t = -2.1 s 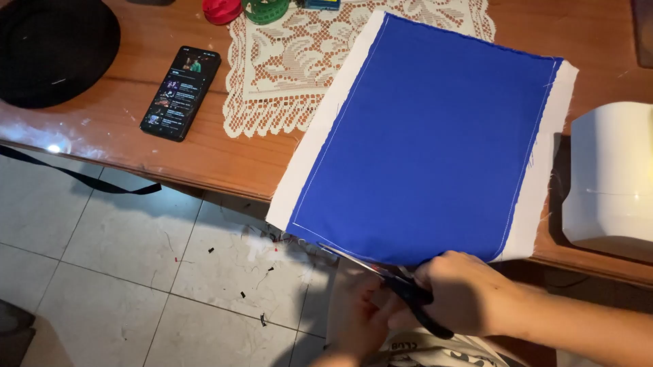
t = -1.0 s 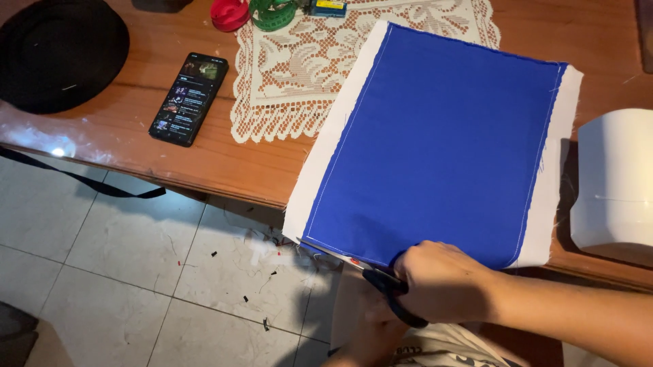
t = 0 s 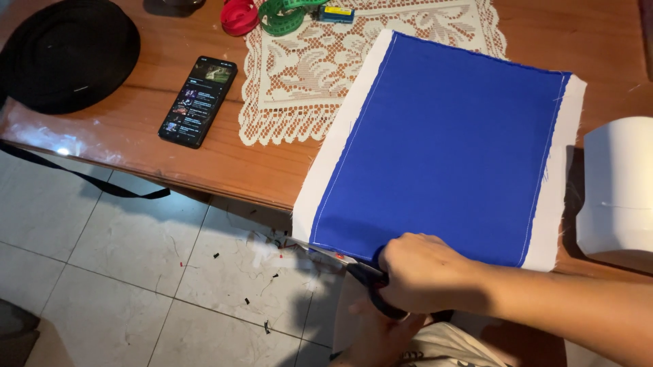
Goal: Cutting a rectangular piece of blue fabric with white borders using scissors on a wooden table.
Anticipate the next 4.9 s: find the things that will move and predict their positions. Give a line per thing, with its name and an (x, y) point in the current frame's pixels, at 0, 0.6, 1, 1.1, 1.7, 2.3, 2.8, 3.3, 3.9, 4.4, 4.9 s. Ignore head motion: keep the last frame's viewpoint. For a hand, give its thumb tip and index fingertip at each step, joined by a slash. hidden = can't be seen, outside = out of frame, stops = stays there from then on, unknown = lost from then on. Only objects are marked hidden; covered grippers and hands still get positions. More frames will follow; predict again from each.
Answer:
blue fabric with white borders: (444, 153) (441, 156) (439, 158) (439, 158) (433, 161) (418, 145) (417, 146) (419, 147) (417, 146) (421, 152) (418, 155)
black-handled scissors: (356, 268) (343, 263) (335, 268) (335, 266) (418, 122) (404, 100) (515, 343) (479, 329) (471, 321) (481, 328) (478, 327)
left hand: (424, 311)/(421, 307) (424, 312)/(403, 329) (429, 321)/(408, 332) (429, 320)/(414, 318) (311, 233)/(315, 229) (415, 270)/(415, 254) (417, 269)/(420, 257) (427, 276)/(407, 296) (427, 278)/(420, 289) (434, 283)/(406, 305) (437, 296)/(404, 314)
right hand: (364, 301)/(403, 290) (335, 301)/(390, 286) (337, 306)/(380, 287) (340, 303)/(379, 287) (421, 152)/(460, 134) (402, 143)/(435, 116) outside (466, 360)/(497, 355) (466, 358)/(496, 356) (472, 363)/(498, 362) (466, 360)/outside

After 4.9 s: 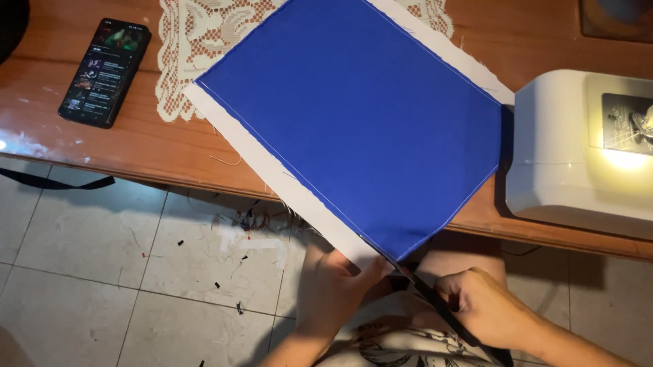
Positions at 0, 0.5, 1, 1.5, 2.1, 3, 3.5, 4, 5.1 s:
blue fabric with white borders: (357, 120) (360, 125) (359, 130) (361, 134) (361, 135) (362, 135) (364, 140) (368, 146) (372, 147)
black-handled scissors: (423, 288) (426, 289) (425, 286) (422, 284) (413, 277) (403, 270) (397, 269) (394, 269) (381, 265)
left hand: (383, 263)/(353, 283) (397, 268)/(364, 306) (399, 275)/(381, 296) (404, 275)/(381, 297) (403, 279)/(407, 273) (364, 251)/(350, 270) (372, 258)/(353, 290) (383, 261)/(357, 296) (384, 265)/(383, 272)
right hand: (413, 321)/(453, 323) (414, 319)/(458, 318) (415, 318)/(460, 319) (410, 315)/(459, 321) (411, 314)/(447, 307) (399, 303)/(439, 299) (396, 309)/(442, 299) (391, 313)/(440, 301) (380, 308)/(428, 295)

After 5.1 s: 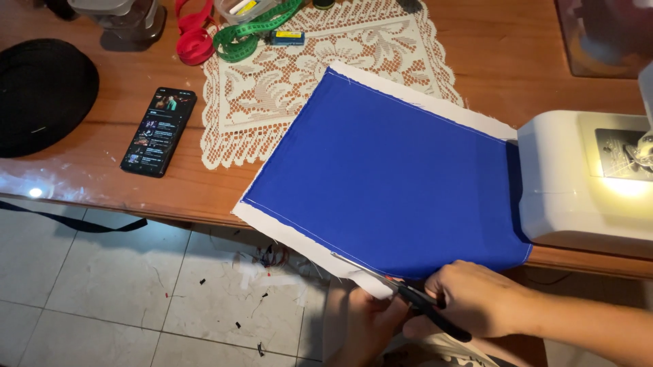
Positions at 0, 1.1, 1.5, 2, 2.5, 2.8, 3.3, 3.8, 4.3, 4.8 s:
blue fabric with white borders: (388, 181) (394, 184) (392, 182) (403, 182) (399, 176) (395, 181) (399, 183) (400, 181) (399, 184) (402, 186)
black-handled scissors: (405, 292) (395, 286) (388, 283) (411, 297) (391, 268) (386, 278) (391, 283) (387, 284) (379, 282) (372, 278)
left hand: (407, 292)/(407, 299) (439, 349)/(434, 348) (454, 295)/(454, 306) (392, 297)/(402, 285) (350, 179)/(368, 161) (298, 251)/(306, 252) (331, 253)/(335, 239) (334, 252)/(337, 244) (335, 256)/(337, 247) (339, 259)/(340, 251)
right hand: (408, 335)/(454, 319) (390, 322)/(438, 316) (380, 323)/(425, 323) (384, 316)/(431, 322) (377, 297)/(426, 301) (373, 308)/(425, 311) (383, 316)/(434, 317) (373, 317)/(429, 322) (367, 315)/(418, 314) (363, 314)/(420, 315)

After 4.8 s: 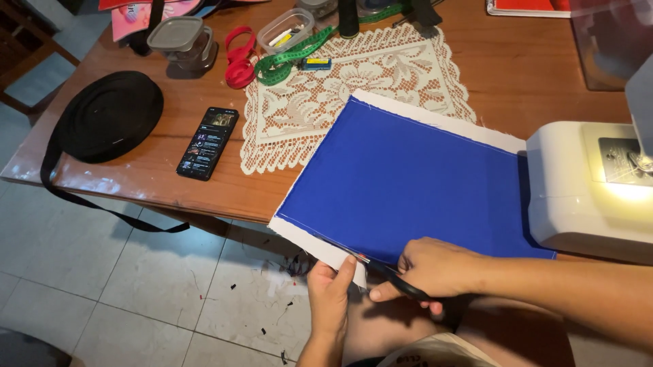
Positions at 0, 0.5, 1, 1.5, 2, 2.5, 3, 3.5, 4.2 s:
black-handled scissors: (377, 267) (372, 265) (366, 260) (360, 256) (351, 255) (343, 252) (337, 249) (333, 244) (322, 238)
left hand: (352, 255)/(354, 249) (358, 257)/(360, 251) (362, 257)/(363, 251) (360, 264)/(362, 255) (362, 270)/(365, 253) (364, 266)/(364, 253) (366, 263)/(363, 260) (373, 258)/(386, 262) (369, 259)/(376, 259)
right hand: (368, 299)/(419, 301) (366, 294)/(413, 294) (362, 290)/(406, 289) (353, 285)/(398, 284) (346, 284)/(389, 282) (338, 282)/(380, 277) (334, 278)/(374, 274) (328, 272)/(369, 268) (310, 268)/(357, 262)

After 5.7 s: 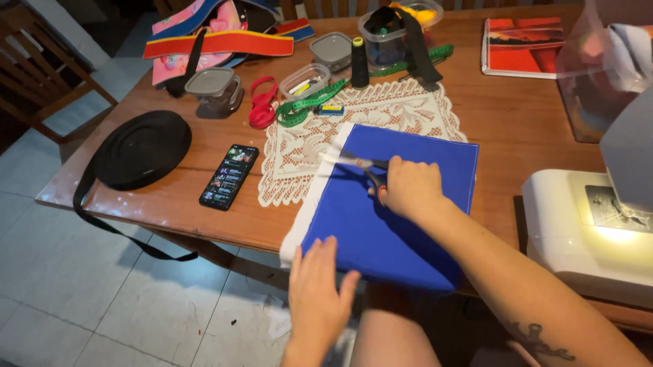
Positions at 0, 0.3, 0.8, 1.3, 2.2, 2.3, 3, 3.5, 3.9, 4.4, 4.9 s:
blue fabric with white borders: (386, 209) (389, 201) (387, 197) stops
black-handled scissors: (367, 166) (333, 166) (459, 247) (480, 362) (429, 246) (429, 246) (429, 245) (428, 246) (484, 347) (447, 344) (445, 344)
left hand: (355, 272)/(333, 240) (414, 281)/(396, 243) (354, 277)/(363, 300) (396, 299)/(396, 293) (380, 330)/(377, 329) (362, 335)/(366, 328) (371, 306)/(373, 303) (369, 304)/(380, 305) (392, 296)/(395, 292) (402, 304)/(404, 306) (402, 306)/(405, 306)
right hand: (375, 189)/(400, 172) (347, 181)/(355, 160) (447, 288)/(457, 280) outside (424, 280)/(452, 263) (425, 281)/(454, 263) (425, 279)/(453, 258) (426, 278)/(453, 256) outside outside outside

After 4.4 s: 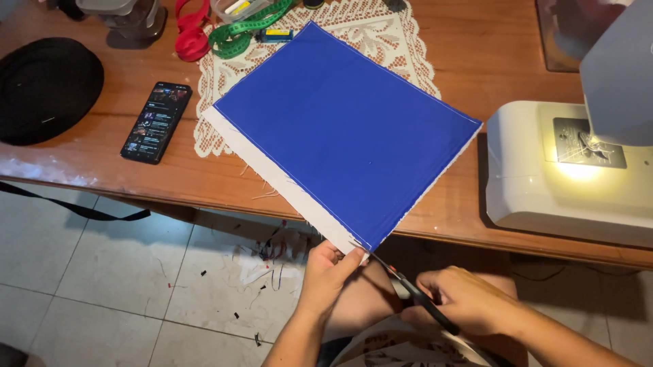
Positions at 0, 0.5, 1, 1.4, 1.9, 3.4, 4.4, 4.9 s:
blue fabric with white borders: (343, 136) (344, 134) (346, 138) (350, 143) (353, 150) (354, 159) (356, 160) (358, 163)
black-handled scissors: (406, 283) (405, 283) (403, 280) (402, 279) (404, 278) (389, 269) (368, 257) (364, 256)
left hand: (362, 249)/(364, 251) (363, 251)/(366, 250) (369, 257)/(370, 262) (377, 264)/(378, 270) (389, 273)/(386, 277) (400, 305)/(393, 302) (407, 305)/(422, 310) (407, 302)/(415, 296)
right hand: (406, 317)/(436, 311) (399, 310)/(440, 309) (399, 314)/(440, 307) (398, 312)/(442, 307) (402, 308)/(438, 307) (385, 297)/(429, 297) (359, 291)/(408, 292) (355, 289)/(398, 290)

